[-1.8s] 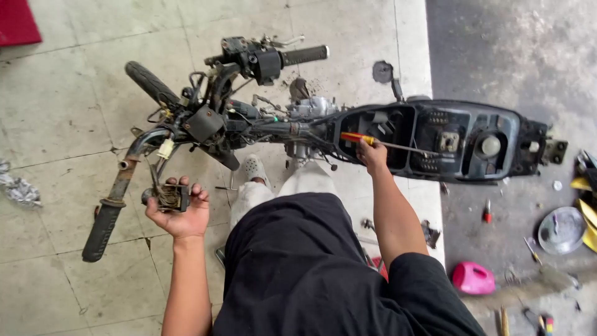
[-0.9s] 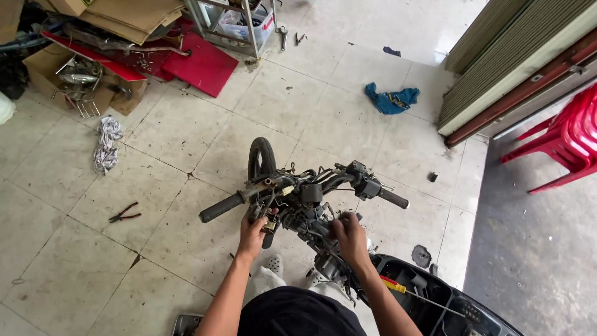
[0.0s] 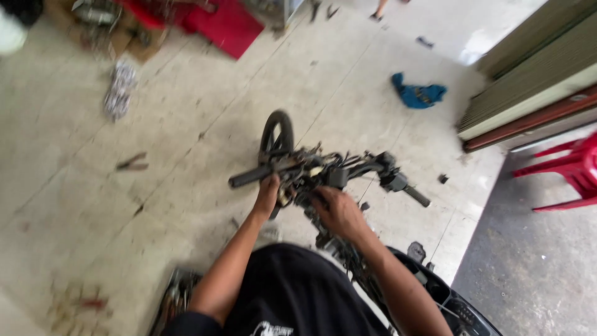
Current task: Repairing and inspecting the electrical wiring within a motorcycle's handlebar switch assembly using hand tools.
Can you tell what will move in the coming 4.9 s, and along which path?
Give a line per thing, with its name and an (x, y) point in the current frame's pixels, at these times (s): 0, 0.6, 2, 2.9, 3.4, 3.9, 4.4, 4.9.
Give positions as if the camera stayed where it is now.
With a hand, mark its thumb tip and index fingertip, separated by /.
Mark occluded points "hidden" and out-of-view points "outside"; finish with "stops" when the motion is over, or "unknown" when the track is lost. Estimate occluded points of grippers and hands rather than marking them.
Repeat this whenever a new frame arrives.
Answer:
small dark-handled screwdriver: (315, 195) (308, 188) (302, 186) (303, 187) (308, 182) (308, 181) (305, 180) (301, 177)
left hand: (275, 175)/(284, 178) (271, 164)/(295, 176) (270, 169)/(297, 180) (288, 171)/(292, 171) (294, 165)/(289, 163) (286, 170)/(298, 183) (284, 167)/(298, 182) (280, 166)/(299, 183)
right hand: (313, 204)/(311, 194) (310, 196)/(310, 188) (300, 191)/(305, 187) (302, 189)/(305, 196) (304, 182)/(302, 183) (305, 185)/(306, 182) (305, 180)/(306, 178) (300, 181)/(304, 177)

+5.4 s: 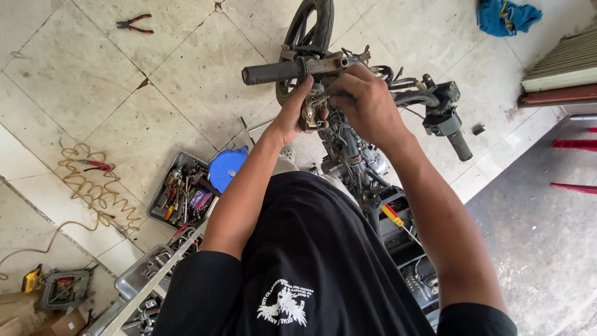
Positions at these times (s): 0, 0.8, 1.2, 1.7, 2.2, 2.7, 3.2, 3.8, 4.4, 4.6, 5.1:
small dark-handled screwdriver: (334, 96) (327, 90) (330, 90) (319, 99) (324, 97) (323, 95) hidden hidden hidden hidden hidden
left hand: (310, 72)/(327, 100) (314, 75)/(324, 97) (310, 72)/(328, 97) (305, 77)/(325, 101) (305, 80)/(330, 99) (297, 78)/(327, 97) (297, 85)/(323, 103) (294, 86)/(313, 97) (310, 115)/(303, 88) (309, 116)/(303, 91) (305, 114)/(305, 94)
right hand: (329, 98)/(331, 94) (329, 94)/(332, 92) (333, 100)/(339, 95) (321, 99)/(324, 103) (320, 102)/(320, 87) (321, 100)/(334, 104) (325, 100)/(329, 102) (314, 96)/(318, 96) (309, 99)/(311, 100) (313, 93)/(327, 99) (332, 100)/(330, 101)

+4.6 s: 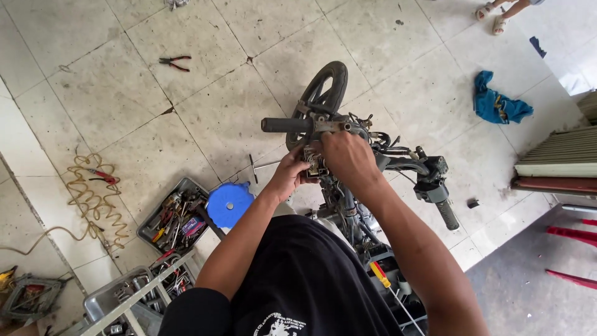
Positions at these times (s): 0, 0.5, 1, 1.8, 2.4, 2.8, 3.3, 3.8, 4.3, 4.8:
handlebar switch assembly: (312, 161) (309, 161) (307, 160) (310, 161) (309, 166) (311, 164) (312, 164) (310, 166) (320, 171) (318, 170)
small dark-handled screwdriver: hidden hidden (312, 165) (309, 164) (308, 171) (318, 167) (315, 168) (310, 175) (330, 196) (342, 190)
left hand: (310, 164)/(308, 142) (307, 162)/(310, 145) (312, 167)/(314, 150) (313, 169)/(310, 147) (311, 170)/(308, 147) (312, 171)/(308, 146) (311, 169)/(307, 144) (307, 175)/(308, 144) (299, 170)/(292, 150) (298, 167)/(303, 174)
right hand: (316, 146)/(327, 153) (331, 154)/(329, 155) (313, 167)/(315, 162) (313, 169)/(313, 164) (310, 175)/(310, 165) (311, 169)/(310, 158) (308, 166)/(310, 157) (308, 172)/(314, 156) (328, 180)/(332, 177) (338, 204)/(341, 182)

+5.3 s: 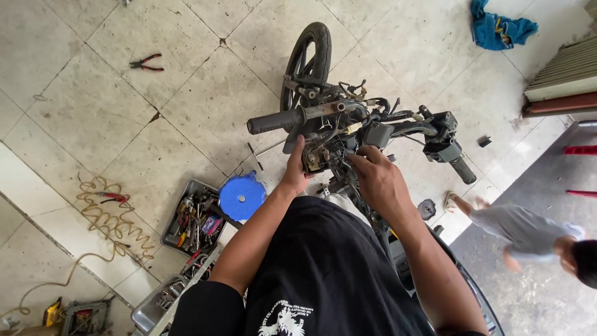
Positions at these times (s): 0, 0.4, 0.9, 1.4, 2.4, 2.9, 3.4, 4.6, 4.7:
small dark-handled screwdriver: (351, 161) (336, 152) (336, 150) (337, 149) (338, 153) (334, 160) (331, 146) (341, 156) (339, 159)
left hand: (300, 136)/(325, 146) (298, 128)/(323, 141) (297, 125)/(324, 143) (298, 119)/(324, 132) (295, 129)/(321, 143) (297, 132)/(320, 145) (299, 137)/(314, 137) (314, 147)/(323, 138) (312, 144)/(322, 120)
right hand: (355, 168)/(348, 158) (346, 157)/(337, 153) (350, 155)/(338, 151) (344, 152)/(337, 150) (346, 160)/(338, 158) (335, 170)/(330, 165) (341, 150)/(335, 153) (338, 160)/(340, 157) (332, 158)/(334, 154)

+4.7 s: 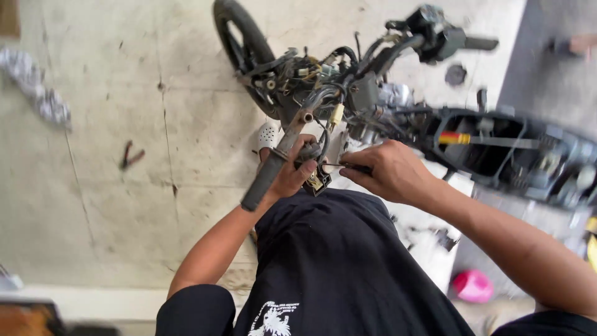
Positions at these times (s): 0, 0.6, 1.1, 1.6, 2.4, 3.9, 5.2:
handlebar switch assembly: (313, 170) (295, 156) (291, 154) (295, 160) (301, 164) (304, 167) (305, 168)
small dark-handled screwdriver: (350, 166) (326, 165) (328, 165) (324, 170) (344, 164) (333, 156) (329, 149)
left hand: (313, 162)/(303, 128) (305, 156)/(310, 145) (296, 170)/(302, 159) (305, 147)/(303, 124) (301, 152)/(309, 131) (299, 148)/(317, 141) (291, 141)/(318, 158)
right hand: (343, 172)/(341, 162) (326, 165)/(323, 166) (323, 163)/(328, 171) (321, 173)/(324, 166) (325, 169)/(336, 156) (327, 167)/(328, 143) (320, 138)/(322, 130)

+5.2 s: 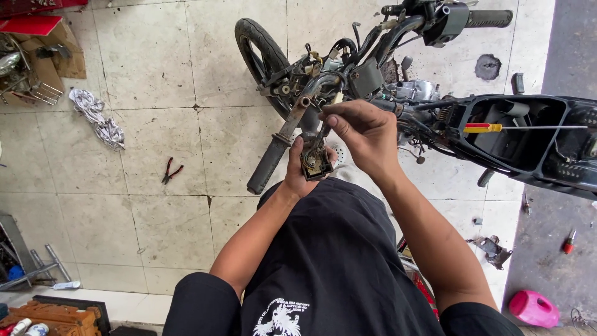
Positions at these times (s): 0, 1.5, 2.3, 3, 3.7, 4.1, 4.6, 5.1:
small dark-handled screwdriver: (326, 129) (321, 127) (320, 127) (320, 129) (316, 125) (314, 124) (344, 121) (343, 120)
left hand: (300, 135)/(328, 151) (299, 136)/(330, 151) (304, 138)/(328, 147) (305, 142)/(328, 136) (302, 137)/(330, 147) (305, 139)/(325, 146) (303, 135)/(330, 144) (304, 138)/(328, 142)
right hand: (317, 119)/(318, 111) (322, 115)/(320, 107) (323, 114)/(321, 108) (321, 114)/(327, 106) (316, 111)/(314, 104) (314, 107)/(305, 102) (367, 101)/(359, 101) (366, 107)/(363, 105)

